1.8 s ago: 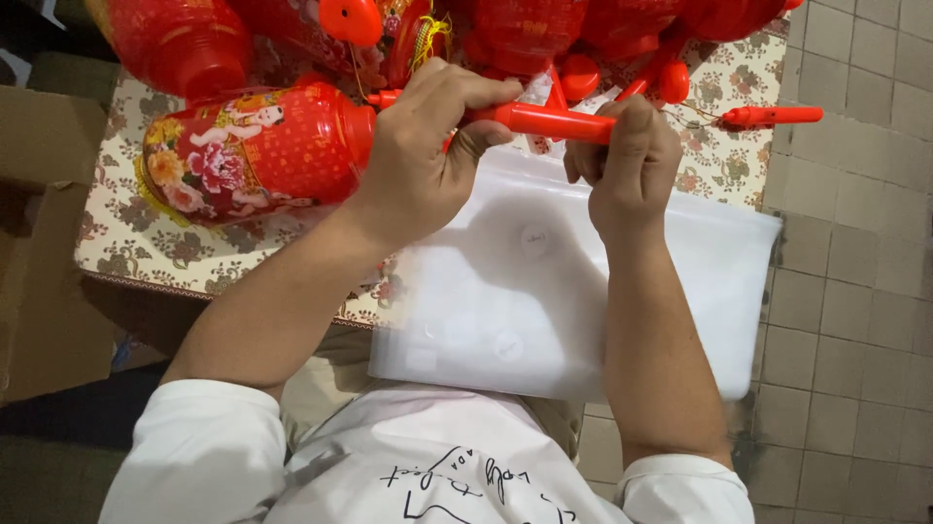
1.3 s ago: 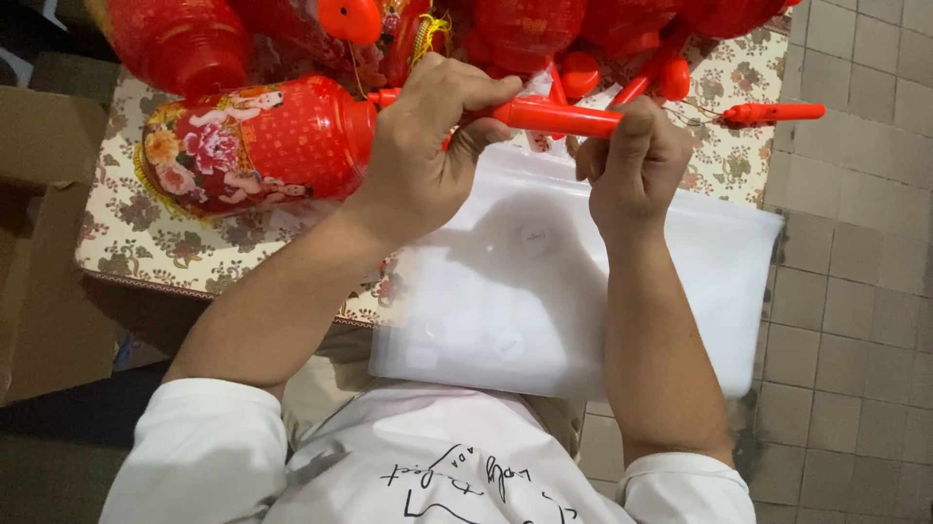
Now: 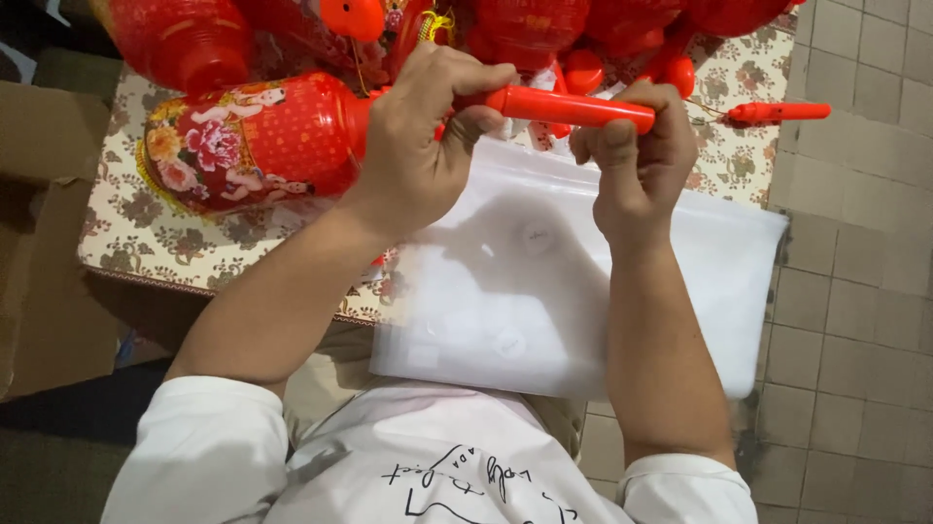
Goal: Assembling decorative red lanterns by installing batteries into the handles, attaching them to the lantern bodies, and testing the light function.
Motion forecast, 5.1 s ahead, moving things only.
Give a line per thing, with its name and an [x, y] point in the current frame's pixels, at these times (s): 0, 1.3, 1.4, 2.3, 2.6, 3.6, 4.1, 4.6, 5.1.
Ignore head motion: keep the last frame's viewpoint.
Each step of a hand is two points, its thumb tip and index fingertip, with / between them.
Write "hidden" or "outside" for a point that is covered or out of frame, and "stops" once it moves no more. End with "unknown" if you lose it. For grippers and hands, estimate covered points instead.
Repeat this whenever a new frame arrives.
red plastic handle tube: [577, 109] [580, 109] [579, 111] [577, 113] [570, 102] [607, 89] [542, 134] [504, 63] [519, 78]
small red handle cap with wire: [491, 99] [496, 100] [495, 98] [496, 100] [484, 91] [526, 173] hidden hidden hidden
blue and white battery: hidden hidden hidden hidden hidden [542, 92] [488, 171] [492, 143] [526, 182]
left hand: [498, 98]/[504, 78] [500, 103]/[505, 82] [499, 99]/[502, 76] [503, 104]/[505, 82] [492, 89]/[498, 67] [534, 166]/[528, 121] [527, 125]/[550, 112] [496, 87]/[523, 67] [529, 127]/[524, 93]
right hand: [621, 124]/[610, 124] [618, 123]/[613, 105] [612, 122]/[614, 107] [619, 121]/[607, 107] [605, 118]/[614, 105] [653, 94]/[650, 81] [581, 106]/[563, 74] [530, 113]/[511, 162] [546, 107]/[492, 210]

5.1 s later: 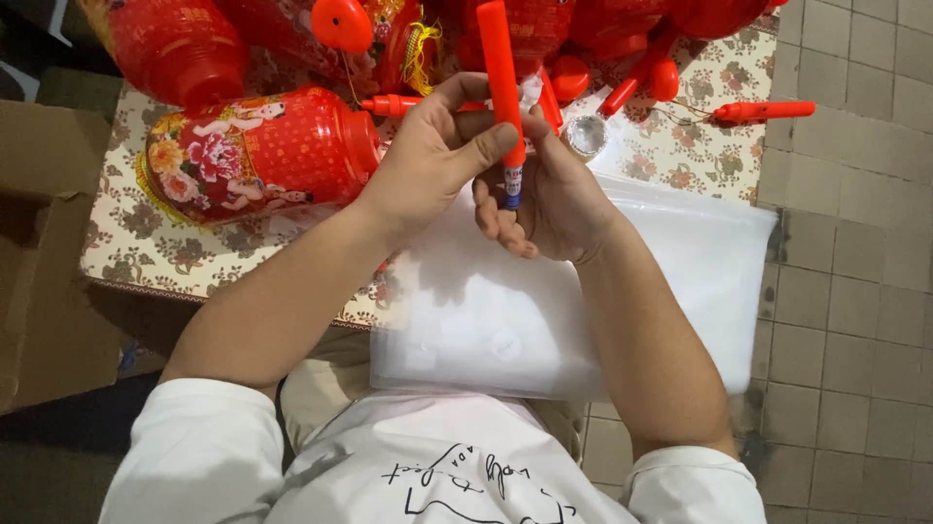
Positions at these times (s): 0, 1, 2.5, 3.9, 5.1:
red plastic handle tube: [503, 83] [474, 68] [472, 63] [473, 74] [474, 71]
blue and white battery: [513, 183] [630, 131] [603, 104] [582, 139] [582, 139]
blue and white battery: hidden [641, 89] hidden [613, 99] [586, 132]
left hand: [514, 129]/[509, 98] [486, 93]/[483, 59] stops
right hand: [532, 111]/[482, 212] [681, 69]/[625, 66] [624, 70]/[630, 65] [642, 73]/[655, 44] [634, 78]/[626, 71]

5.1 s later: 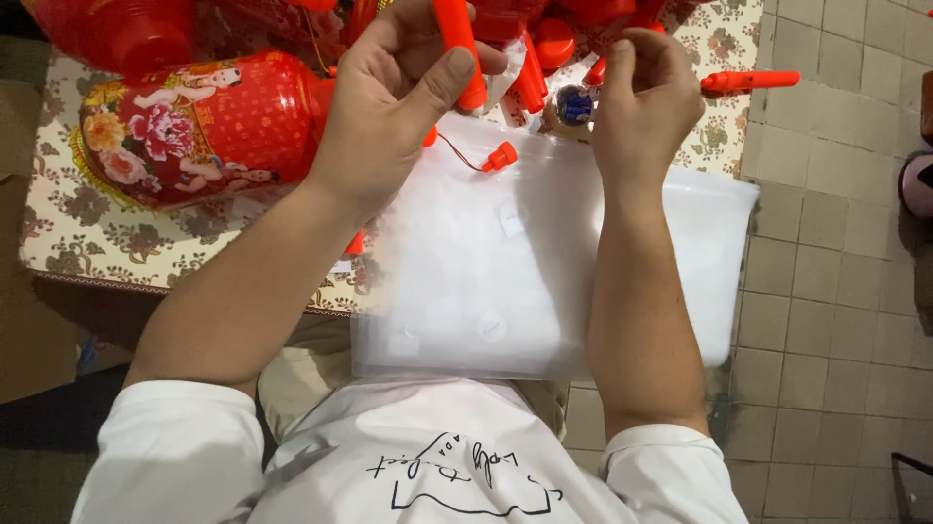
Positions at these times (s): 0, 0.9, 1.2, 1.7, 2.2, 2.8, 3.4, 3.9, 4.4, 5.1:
red plastic handle tube: [458, 35] [584, 140] [598, 121] [600, 115] [578, 88] [550, 74] [544, 80] [548, 89] [540, 82] [543, 81]
small red handle cap with wire: [500, 157] [500, 157] [501, 162] [513, 144] [497, 104] [460, 56] [461, 58] [467, 65] [460, 60] [460, 59]
left hand: [468, 55]/[469, 20] [520, 133]/[525, 90] [485, 178]/[488, 164] [507, 156]/[532, 117] [514, 131]/[497, 93] [471, 73]/[454, 17] [454, 59]/[464, 39] [453, 64]/[466, 49] [452, 55]/[459, 46] [451, 60]/[456, 47]
right hand: [626, 45]/[617, 37] [632, 49]/[607, 53] [670, 42]/[643, 44] [692, 52]/[677, 37] [646, 55]/[632, 34] [561, 93]/[575, 68] [545, 85]/[567, 85] [567, 107]/[565, 75] [551, 92]/[563, 95] [552, 82]/[568, 80]

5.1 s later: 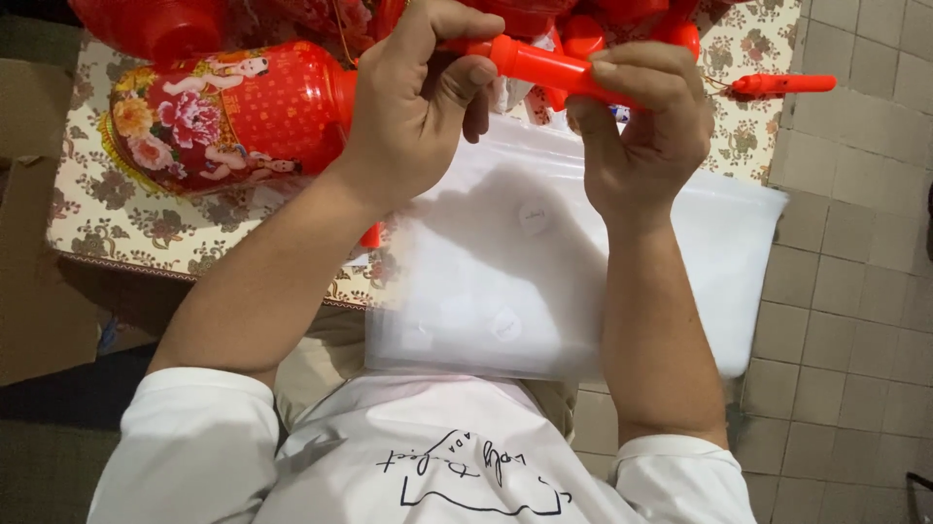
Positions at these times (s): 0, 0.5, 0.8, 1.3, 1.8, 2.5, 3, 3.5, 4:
red plastic handle tube: [574, 77] [582, 83] [582, 84] [582, 83] [577, 80] [579, 81] [574, 77] [576, 80] [563, 17]
small red handle cap with wire: [493, 52] [496, 55] [498, 57] [498, 56] [495, 53] [499, 57] [492, 52] [497, 61] [446, 20]
left hand: [482, 54]/[487, 41] [479, 55]/[494, 41] [482, 59]/[493, 46] [483, 57]/[493, 43] [479, 54]/[490, 43] [480, 56]/[495, 47] [480, 51]/[490, 42] [478, 58]/[491, 59] [447, 31]/[438, 19]
right hand: [583, 79]/[600, 77] [597, 105]/[608, 75] [606, 106]/[612, 74] [619, 115]/[618, 65] [601, 98]/[600, 72] [613, 98]/[602, 74] [611, 96]/[601, 77] [615, 98]/[595, 79] [523, 107]/[512, 60]

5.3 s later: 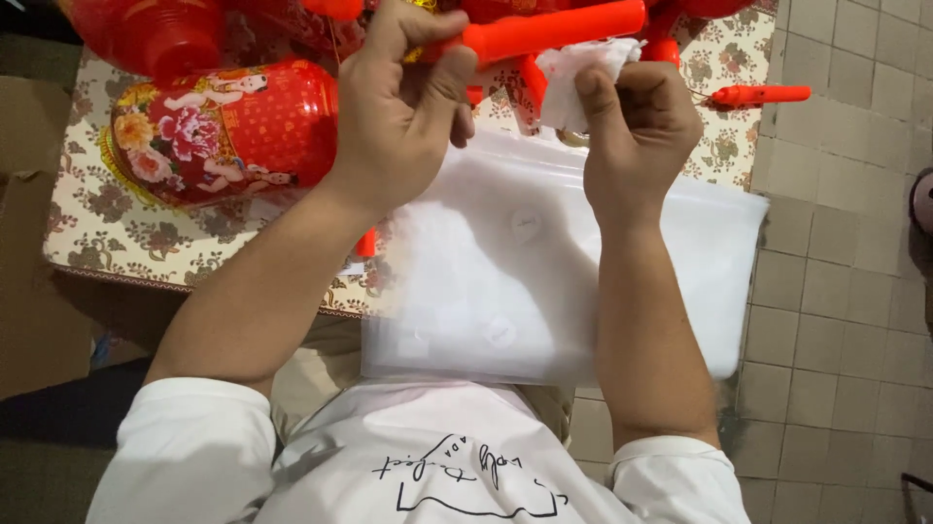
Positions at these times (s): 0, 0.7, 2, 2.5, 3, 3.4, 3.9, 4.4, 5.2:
red plastic handle tube: [557, 29] [577, 49] [542, 99] [548, 92] [559, 72] [553, 75] [558, 92] [561, 64] [552, 89]
small red handle cap with wire: [464, 45] [500, 97] [478, 139] [472, 131] [478, 128] [483, 125] hidden hidden hidden
crumpled white tissue: [580, 79] [614, 68] [583, 65] [624, 61] [546, 106] [568, 99] [634, 70] [547, 106] [613, 70]
left hand: [466, 52]/[459, 40] [514, 111]/[528, 48] [509, 134]/[543, 71] [493, 140]/[531, 89] [501, 127]/[543, 69] [499, 129]/[536, 66] [505, 143]/[539, 80] [501, 122]/[537, 55] [486, 142]/[544, 74]
right hand: [590, 71]/[611, 102] [615, 74]/[633, 52] [583, 78]/[595, 54] [608, 80]/[636, 58] [532, 102]/[553, 104] [554, 102]/[574, 105] [622, 77]/[637, 78] [535, 112]/[568, 111] [595, 81]/[618, 90]

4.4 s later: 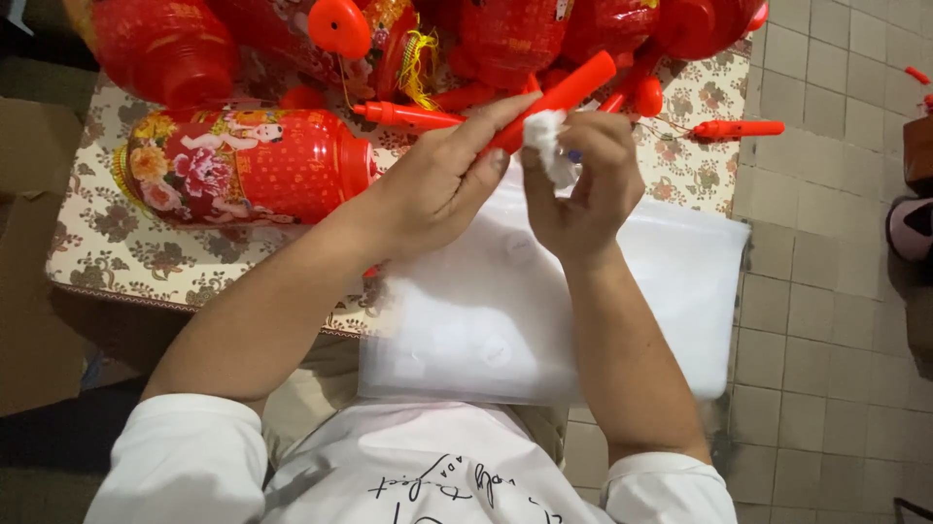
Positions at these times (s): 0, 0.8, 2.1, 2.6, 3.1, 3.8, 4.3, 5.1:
red plastic handle tube: [555, 102] [547, 123] [559, 116] [563, 113] [562, 120] [548, 131] [534, 137] [555, 111]
small red handle cap with wire: hidden hidden [481, 157] hidden hidden [478, 188] [478, 184] hidden
crumpled white tissue: [548, 146] [600, 118] [624, 126] [647, 112] [638, 123] [617, 114] [579, 130] [582, 123]
left hand: [500, 153]/[533, 93] [486, 170]/[539, 109] [518, 159]/[538, 94] [508, 148]/[533, 101] [508, 151]/[533, 106] [519, 175]/[538, 112] [519, 164]/[553, 107] [512, 158]/[546, 109]
right hand: [532, 144]/[562, 144] [586, 118]/[608, 126] [606, 122]/[636, 124] [632, 128]/[648, 102] [614, 120]/[622, 114] [593, 120]/[623, 119] [559, 137]/[583, 118] [568, 135]/[588, 135]

